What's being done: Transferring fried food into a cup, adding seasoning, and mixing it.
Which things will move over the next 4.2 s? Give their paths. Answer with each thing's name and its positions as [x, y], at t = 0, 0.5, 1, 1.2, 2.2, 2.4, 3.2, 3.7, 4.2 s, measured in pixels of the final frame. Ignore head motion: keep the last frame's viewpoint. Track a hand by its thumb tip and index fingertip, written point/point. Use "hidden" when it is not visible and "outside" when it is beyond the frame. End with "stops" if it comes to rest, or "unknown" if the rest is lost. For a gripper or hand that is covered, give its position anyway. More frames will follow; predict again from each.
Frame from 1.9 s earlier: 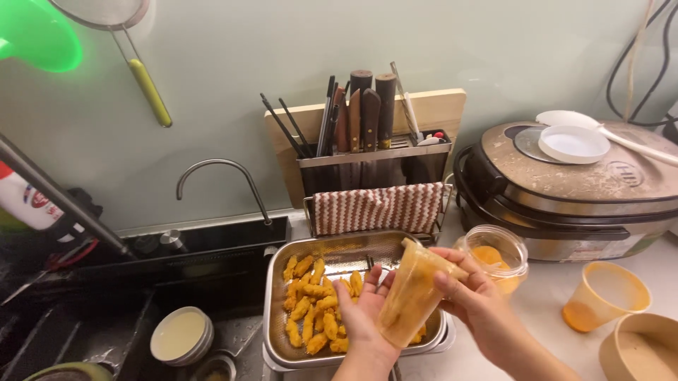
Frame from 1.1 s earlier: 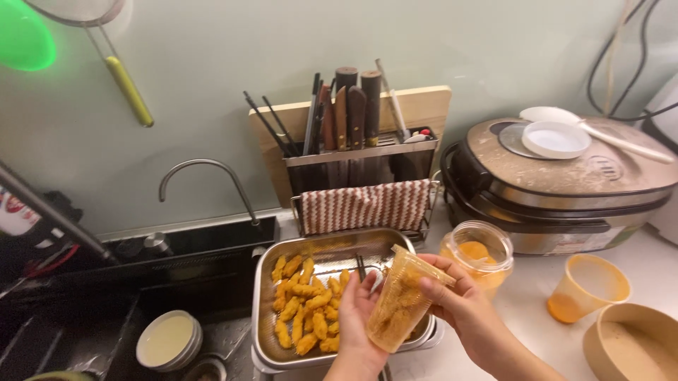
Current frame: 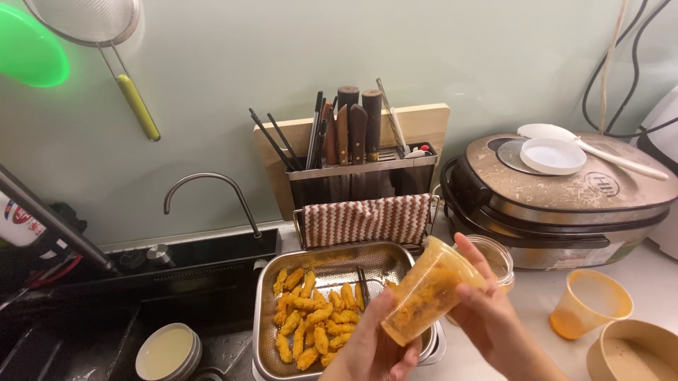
translucent plastic shaker cup: [429, 293] [438, 282] [443, 278] [432, 303] [415, 305] [416, 297] [435, 273] [415, 299] [409, 311]
clear round plastic cup lid: [456, 261] [467, 252] [475, 252] [458, 271] [438, 270] [440, 268] [459, 239] [437, 264] [430, 274]
left hand: [388, 293]/[418, 304] [332, 294]/[377, 284] [335, 294]/[375, 288] [342, 290]/[380, 287] [357, 285]/[380, 286] [374, 283]/[379, 281] [364, 284]/[423, 308] [330, 294]/[374, 284] [335, 294]/[376, 287]
right hand: [464, 286]/[455, 242] [468, 276]/[450, 259] [470, 279]/[455, 263] [461, 289]/[451, 268] [449, 283]/[438, 267] [451, 278]/[445, 268] [472, 271]/[466, 244] [456, 282]/[446, 265] [453, 287]/[441, 275]

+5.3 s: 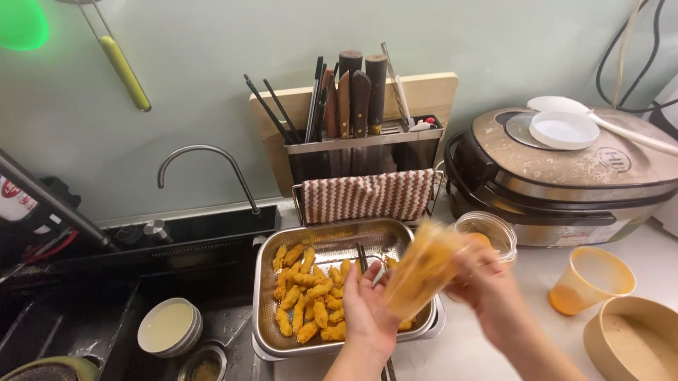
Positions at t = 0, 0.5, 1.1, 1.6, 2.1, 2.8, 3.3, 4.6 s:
translucent plastic shaker cup: [426, 272] [419, 273] [418, 280] [414, 286] [414, 290] [450, 316] [478, 333] [379, 318]
clear round plastic cup lid: [449, 239] [447, 248] [446, 245] [434, 250] [435, 253] [466, 292] [502, 315] [475, 322]
pair of long dark chopsticks: [362, 258] [362, 258] [362, 258] [362, 258] [362, 258] [362, 258] [362, 258] [458, 282]
left hand: [354, 263]/[383, 264] [379, 270]/[415, 284] [330, 272]/[379, 264] [337, 269]/[381, 266] [352, 267]/[385, 266] [456, 358]/[450, 321] [491, 377]/[465, 339] [388, 349]/[375, 286]
right hand: [465, 253]/[452, 243] [465, 279]/[455, 228] [469, 258]/[452, 240] [459, 258]/[447, 243] [460, 258]/[450, 242] [447, 253]/[433, 276] [503, 324]/[496, 285] [420, 278]/[416, 269]

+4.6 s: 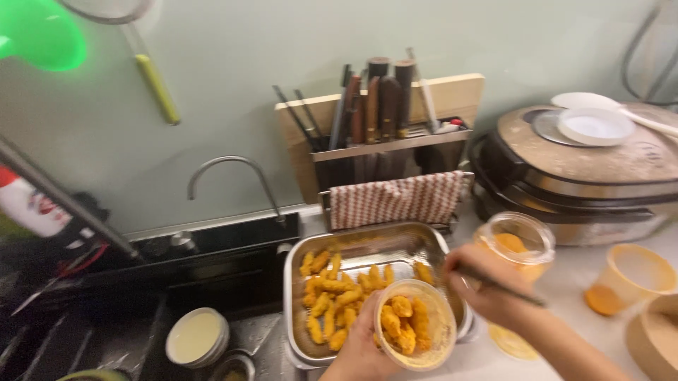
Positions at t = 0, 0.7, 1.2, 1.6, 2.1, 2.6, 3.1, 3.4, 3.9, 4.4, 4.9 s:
translucent plastic shaker cup: [413, 325] outside outside outside outside outside outside outside outside outside outside
pair of long dark chopsticks: [496, 285] outside outside outside outside outside outside outside outside outside outside
left hand: [426, 357]/[405, 293] outside outside outside outside outside outside outside outside outside outside
right hand: [449, 282]/[444, 273] outside outside outside outside outside outside outside outside outside outside

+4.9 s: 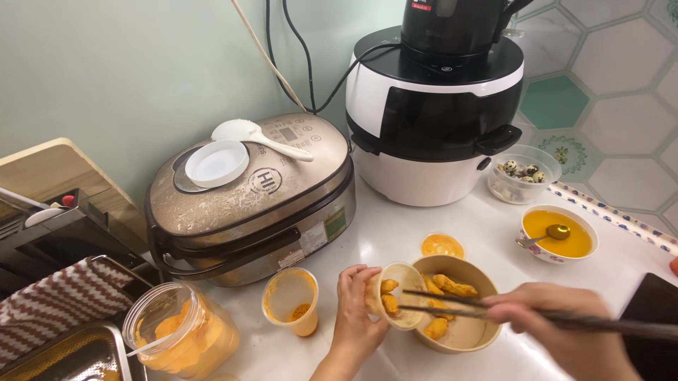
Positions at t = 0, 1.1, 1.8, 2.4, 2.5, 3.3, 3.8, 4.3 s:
translucent plastic shaker cup: [397, 296] [395, 294] [378, 291] [408, 303] [403, 298] [411, 312] [390, 297] [404, 293]
pair of long dark chopsticks: [540, 316] [537, 308] [543, 293] [478, 330] [488, 321] [496, 329] [555, 290] [545, 304]
left hand: [399, 312]/[380, 271] [402, 315]/[380, 272] [390, 317]/[366, 274] [410, 327]/[396, 278] [406, 324]/[389, 276] [409, 325]/[396, 279] [388, 318]/[375, 272] [394, 312]/[384, 267]
right hand: [502, 307]/[498, 299] [513, 298]/[503, 284] [539, 270]/[524, 275] [435, 336]/[440, 321] [455, 324]/[457, 316] [448, 324]/[446, 318] [574, 266]/[546, 281] [531, 293]/[516, 288]

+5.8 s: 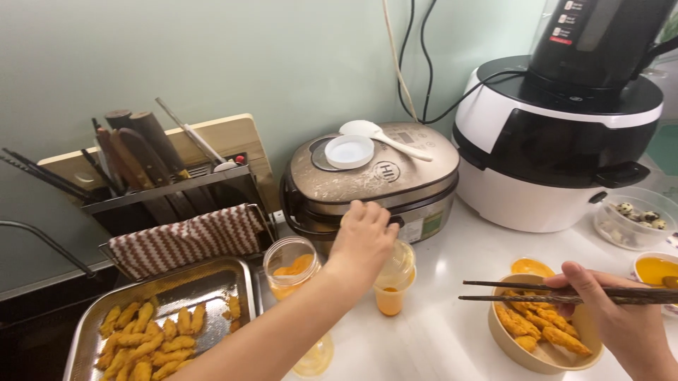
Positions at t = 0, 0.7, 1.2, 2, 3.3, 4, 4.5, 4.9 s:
translucent plastic shaker cup: [394, 265] [194, 245] [103, 324] [103, 309] [68, 309] [113, 306] [93, 309] [76, 317]
pair of long dark chopsticks: [569, 293] [364, 267] [228, 295] [234, 276] [198, 268] [205, 262] [193, 325] [230, 260]
left hand: [375, 246]/[385, 225] [212, 274]/[193, 238] [92, 355]/[81, 309] [100, 340]/[86, 294] [75, 335]/[53, 298] [114, 334]/[96, 295] [101, 333]/[84, 298] [93, 336]/[71, 300]
right hand: [571, 268]/[559, 277] [378, 257]/[370, 262] [210, 284]/[219, 290] [227, 261]/[229, 271] [179, 264]/[181, 264] [206, 239]/[202, 253] [166, 341]/[175, 336] [225, 249]/[226, 262]

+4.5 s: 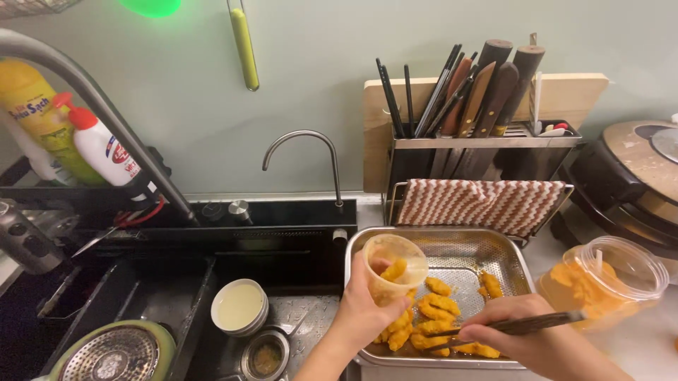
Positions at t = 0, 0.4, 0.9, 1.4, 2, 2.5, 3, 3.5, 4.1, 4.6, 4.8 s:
translucent plastic shaker cup: [392, 269] [376, 271] [377, 261] [378, 275] [374, 264] [386, 281] [371, 262] [384, 276] [371, 269] [371, 267] [360, 256]
pair of long dark chopsticks: [506, 328] [566, 267] [548, 310] [551, 291] [511, 333] [554, 266] [497, 316] [558, 278] [518, 303] [547, 260] [513, 291]
left hand: [405, 299]/[380, 252] [398, 300]/[368, 251] [398, 287]/[363, 238] [393, 303]/[366, 254] [395, 288]/[360, 244] [404, 307]/[375, 254] [393, 288]/[356, 242] [397, 300]/[370, 254] [393, 296]/[358, 248] [402, 294]/[363, 240] [386, 281]/[348, 232]
right hand: [469, 333]/[468, 328] [566, 253]/[545, 264] [505, 308]/[497, 297] [527, 279]/[508, 283] [470, 331]/[462, 318] [584, 247]/[546, 260] [468, 308]/[462, 305] [565, 260]/[537, 271] [494, 293]/[487, 305] [586, 241]/[529, 255] [490, 280]/[479, 283]

